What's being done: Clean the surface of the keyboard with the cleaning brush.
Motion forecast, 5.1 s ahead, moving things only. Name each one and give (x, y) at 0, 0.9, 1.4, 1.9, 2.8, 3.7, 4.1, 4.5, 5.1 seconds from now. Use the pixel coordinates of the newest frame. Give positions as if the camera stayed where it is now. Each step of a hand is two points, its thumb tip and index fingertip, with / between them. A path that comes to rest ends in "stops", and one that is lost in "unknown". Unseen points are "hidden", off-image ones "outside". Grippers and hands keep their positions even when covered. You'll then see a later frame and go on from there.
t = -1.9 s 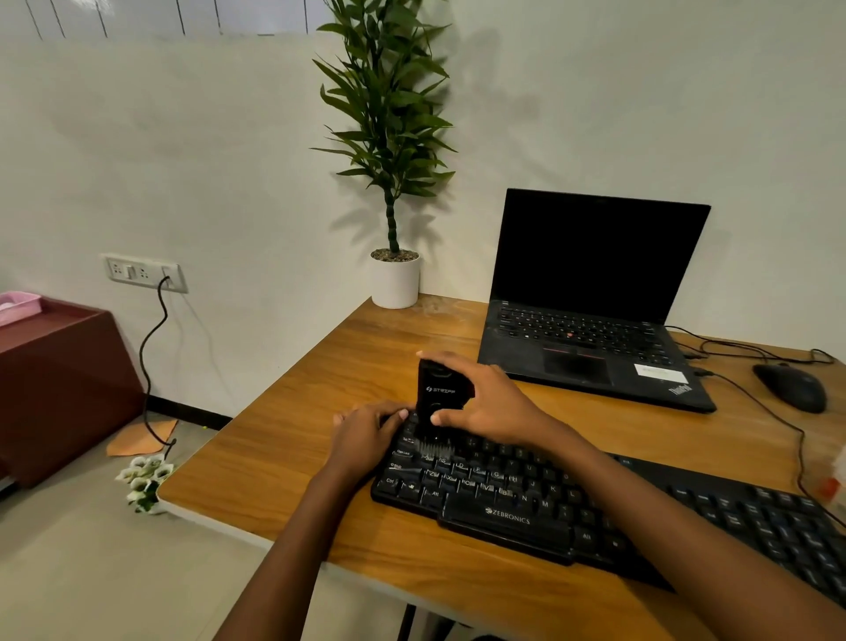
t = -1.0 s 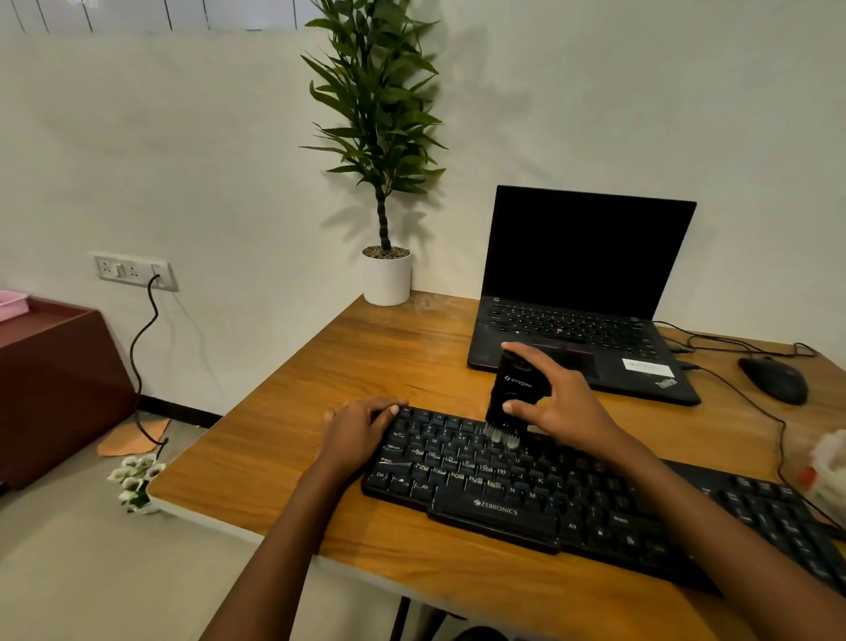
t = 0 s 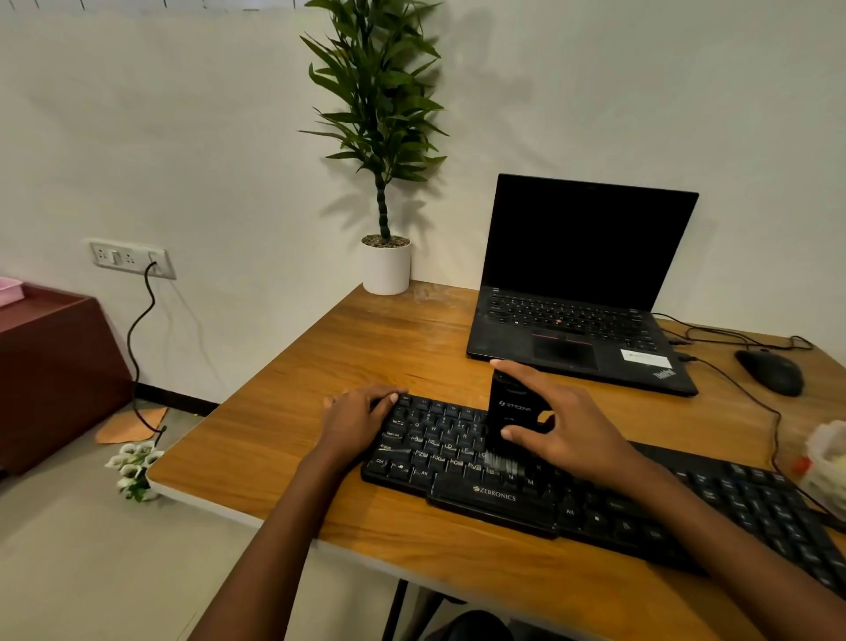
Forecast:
black cleaning brush: (513, 416) (506, 414) (506, 404) (506, 408) (490, 411) (470, 404) (458, 407) (455, 394) (453, 391)
right hand: (499, 428)/(493, 357) (490, 427)/(491, 359) (492, 418)/(499, 349) (489, 423)/(476, 349) (477, 423)/(447, 354) (457, 414)/(434, 347) (443, 419)/(435, 347) (441, 410)/(436, 339) (442, 411)/(432, 336)

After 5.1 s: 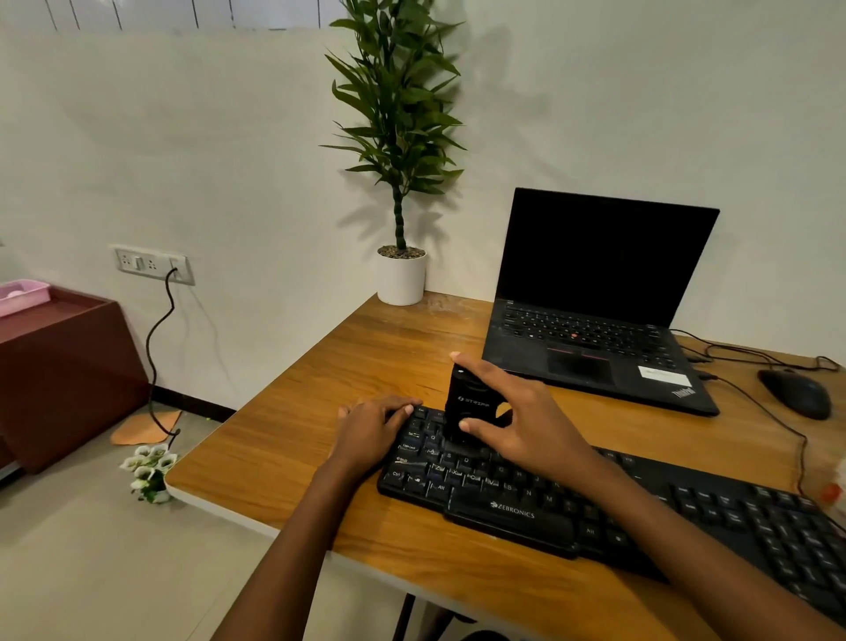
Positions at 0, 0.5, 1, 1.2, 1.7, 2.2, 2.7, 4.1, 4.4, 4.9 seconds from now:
black cleaning brush: (471, 404) (467, 414) (459, 400) (448, 407) (446, 399) (458, 412) (427, 404) (430, 409) stops
left hand: (409, 400)/(419, 393) (409, 399)/(419, 395) (409, 401)/(421, 396) (409, 401)/(420, 400) (408, 401)/(420, 401) (409, 401)/(420, 399) (401, 407)/(414, 421) stops
right hand: (458, 425)/(450, 349) (455, 423)/(435, 355) (444, 414)/(439, 344) (435, 420)/(427, 350) (432, 414)/(426, 344) (442, 420)/(425, 352) (417, 412)/(400, 345) (419, 419)/(404, 349) stops

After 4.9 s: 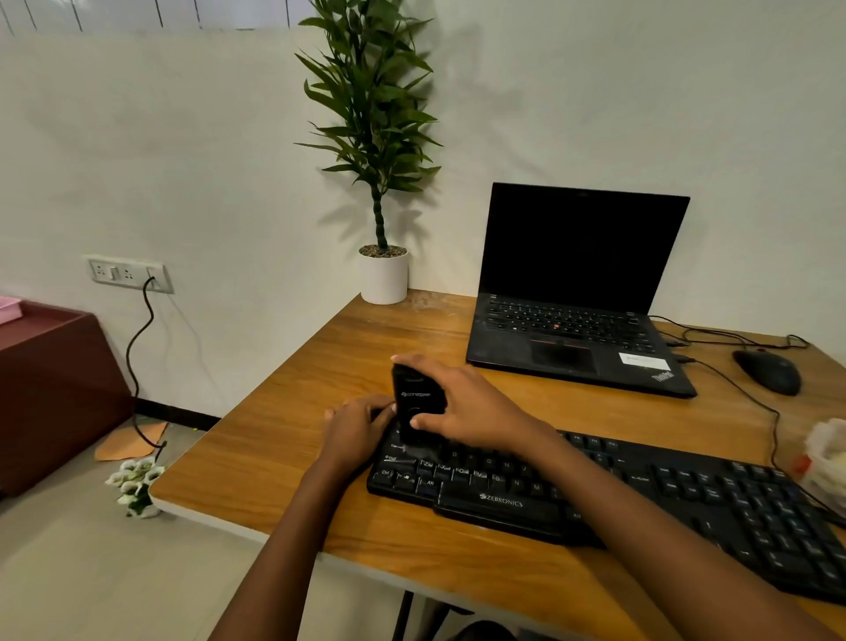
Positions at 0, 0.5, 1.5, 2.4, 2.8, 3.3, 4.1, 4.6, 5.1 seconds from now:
black cleaning brush: (420, 404) (510, 408) (525, 438) (527, 445) (525, 439) (516, 443) (496, 435) stops
left hand: (392, 403)/(405, 414) (392, 398)/(402, 386) (514, 558)/(497, 506) (508, 554)/(498, 506) (508, 554)/(497, 506) (505, 552)/(495, 504) (501, 551)/(494, 509) (501, 550)/(494, 511) (499, 548)/(480, 509)
right hand: (409, 417)/(390, 348) (495, 418)/(506, 328) (496, 455)/(503, 429) (496, 457)/(510, 445) (494, 448)/(515, 439) (487, 448)/(507, 445) (465, 438)/(485, 434) (465, 444)/(487, 442) (458, 435)/(481, 433)

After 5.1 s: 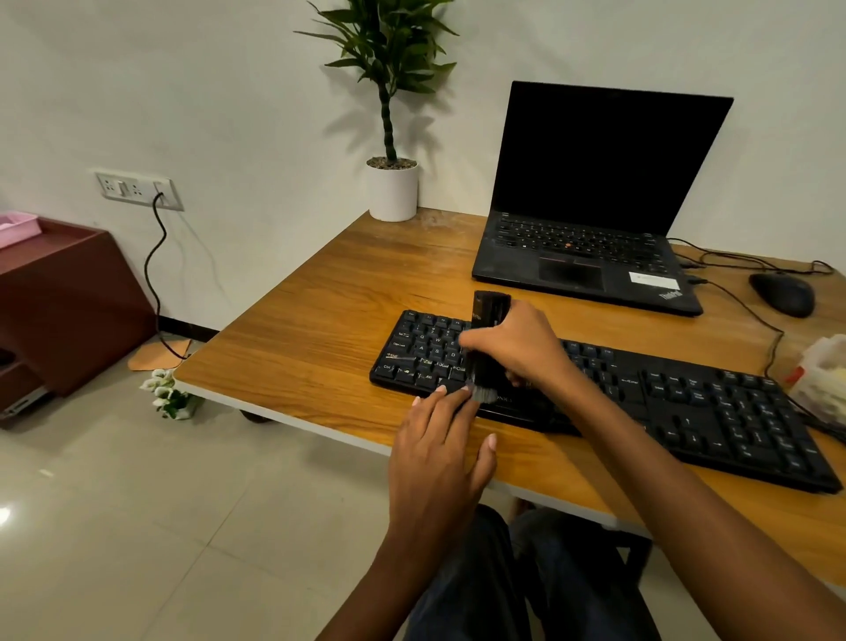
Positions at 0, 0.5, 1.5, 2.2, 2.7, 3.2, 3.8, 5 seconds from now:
black cleaning brush: (486, 340) (485, 314) (476, 325) (467, 312) (465, 305) (448, 319) (438, 336) (421, 337)
left hand: (487, 431)/(473, 401) (481, 429)/(470, 398) (472, 425)/(468, 401) (446, 387)/(367, 321) (448, 386)/(369, 321) (456, 393)/(372, 319) (453, 396)/(369, 322) (427, 389)/(366, 319)
right hand: (456, 336)/(478, 335) (462, 302)/(480, 310) (447, 324)/(466, 323) (444, 305)/(461, 310) (442, 306)/(457, 308) (422, 326)/(437, 317) (410, 329)/(430, 327) (390, 341)/(410, 334)

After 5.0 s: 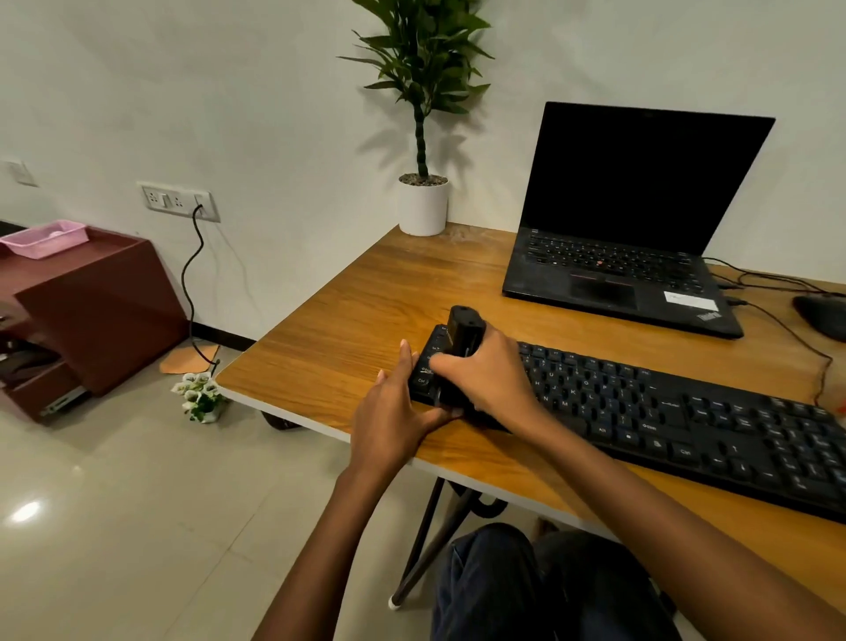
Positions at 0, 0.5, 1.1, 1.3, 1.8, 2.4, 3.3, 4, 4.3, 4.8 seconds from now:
black cleaning brush: (457, 353) (461, 351) (452, 319) (435, 352) (442, 332) (439, 342) (562, 356) (576, 345) (464, 316) (493, 288)
left hand: (461, 405)/(401, 332) (461, 405)/(401, 333) (464, 404)/(382, 324) (460, 402)/(373, 322) (462, 403)/(375, 321) (460, 403)/(373, 321) (465, 401)/(392, 331) stops
right hand: (426, 356)/(447, 349) (435, 347)/(452, 344) (425, 318)/(444, 310) (408, 356)/(427, 354) (417, 329)/(431, 326) (427, 364)/(428, 340) (555, 386)/(560, 360) (574, 371)/(567, 346) (450, 336)/(455, 309) (486, 309)/(484, 284)

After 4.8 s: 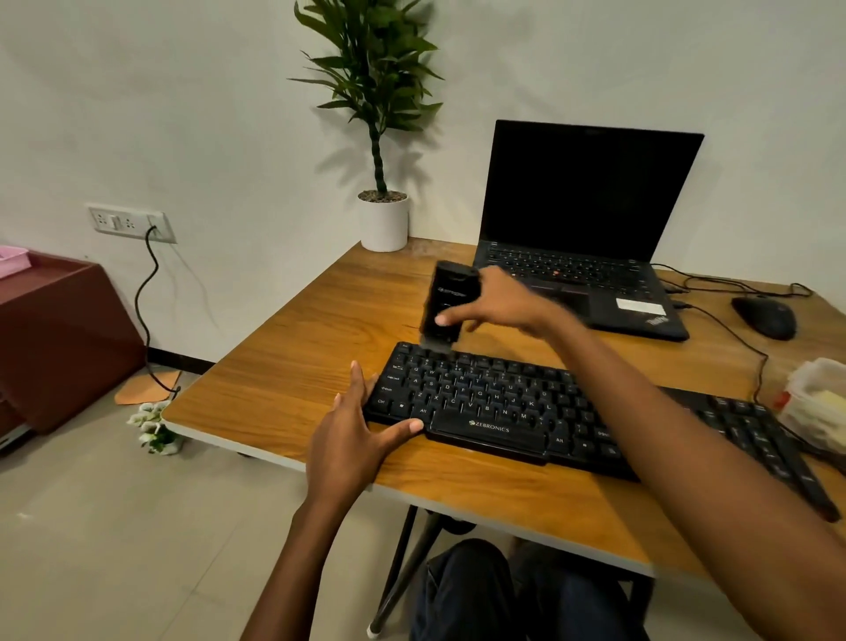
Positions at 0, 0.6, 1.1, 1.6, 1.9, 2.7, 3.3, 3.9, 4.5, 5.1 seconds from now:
black cleaning brush: (449, 304) (461, 303) (575, 329) (590, 347) (518, 330) (551, 381) (630, 407) (696, 422) (703, 388) (625, 332)
left hand: (423, 418)/(352, 352) (422, 419)/(349, 351) (421, 419)/(352, 350) (484, 440)/(398, 339) (507, 442)/(437, 335) (507, 444)/(434, 343) (505, 443)/(434, 341) (566, 461)/(546, 340) (573, 453)/(565, 348) (578, 454)/(578, 354)
right hand: (443, 326)/(441, 300) (457, 325)/(452, 297) (573, 347)/(562, 318) (590, 367)/(580, 339) (510, 352)/(511, 325) (537, 408)/(537, 371) (617, 435)/(618, 393) (681, 455)/(687, 412) (694, 415)/(684, 372) (615, 356)/(614, 323)

